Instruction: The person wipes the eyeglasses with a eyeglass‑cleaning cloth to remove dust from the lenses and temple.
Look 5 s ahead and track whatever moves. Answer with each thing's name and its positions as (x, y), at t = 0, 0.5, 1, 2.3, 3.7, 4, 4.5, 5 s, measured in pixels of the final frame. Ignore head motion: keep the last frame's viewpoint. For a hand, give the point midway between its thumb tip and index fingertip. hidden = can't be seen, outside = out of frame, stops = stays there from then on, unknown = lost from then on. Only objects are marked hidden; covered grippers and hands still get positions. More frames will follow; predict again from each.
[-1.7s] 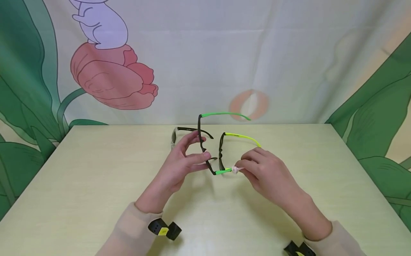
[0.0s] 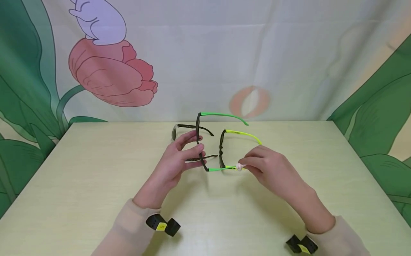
black sunglasses with green temples: (198, 144) (199, 144) (206, 148) (199, 143) (210, 149) (207, 147) (204, 147) (213, 155)
small white cleaning cloth: (240, 167) (239, 168) (231, 176) (243, 167) (231, 179) (237, 175) (257, 162) (269, 148)
left hand: (197, 137) (196, 138) (203, 142) (197, 136) (206, 141) (204, 140) (202, 140) (210, 146)
right hand: (234, 162) (232, 163) (224, 170) (238, 162) (225, 174) (230, 171) (247, 157) (256, 141)

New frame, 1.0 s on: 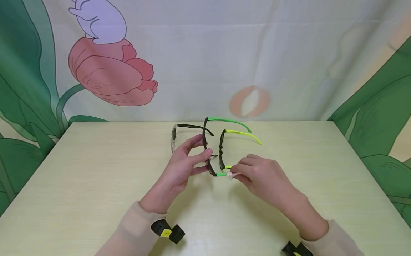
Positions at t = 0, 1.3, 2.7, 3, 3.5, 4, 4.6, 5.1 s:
black sunglasses with green temples: (205, 148) (199, 143) (210, 149) (207, 147) (204, 147) (213, 155) (221, 164) (232, 174)
small white cleaning cloth: (231, 176) (243, 167) (231, 179) (237, 176) (257, 162) (269, 148) (261, 152) (253, 156)
left hand: (203, 141) (197, 136) (206, 141) (204, 140) (202, 140) (210, 146) (219, 155) (227, 163)
right hand: (224, 170) (238, 162) (224, 174) (230, 171) (247, 158) (256, 141) (250, 145) (242, 148)

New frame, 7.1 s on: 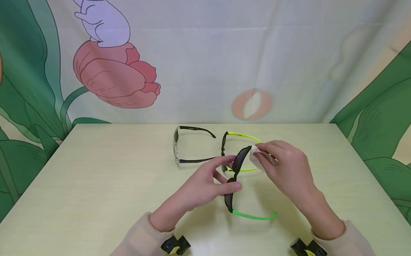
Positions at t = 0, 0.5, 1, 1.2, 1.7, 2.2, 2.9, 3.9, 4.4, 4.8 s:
black sunglasses with green temples: (234, 176) (228, 170) (222, 161) (221, 159) (219, 154) (218, 152) (220, 149) (244, 142) (256, 146) (252, 145)
small white cleaning cloth: (256, 156) (259, 154) (265, 151) (270, 151) (254, 169) (250, 180) (241, 182) (260, 169) (271, 169) (266, 164)
left hand: (231, 166) (225, 159) (220, 152) (217, 150) (215, 148) (215, 145) (215, 143) (223, 152) (221, 161) (222, 162)
right hand: (245, 149) (248, 148) (254, 145) (258, 144) (243, 163) (237, 175) (233, 178) (249, 167) (257, 163) (252, 159)

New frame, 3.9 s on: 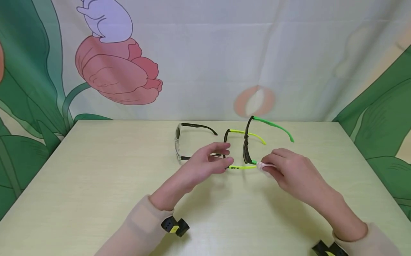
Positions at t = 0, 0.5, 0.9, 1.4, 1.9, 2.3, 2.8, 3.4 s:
black sunglasses with green temples: (246, 139) (258, 144) (254, 143) (254, 138) (262, 134) stops
small white cleaning cloth: (262, 167) (273, 167) (268, 162) (269, 155) (280, 154) (282, 154) (286, 159) (291, 175)
left hand: (224, 150) (223, 159) (223, 159) (223, 160) (221, 162) (220, 164) (214, 164) (207, 168)
right hand: (251, 165) (259, 161) (254, 157) (255, 151) (264, 149) (266, 147) (270, 150) (274, 165)

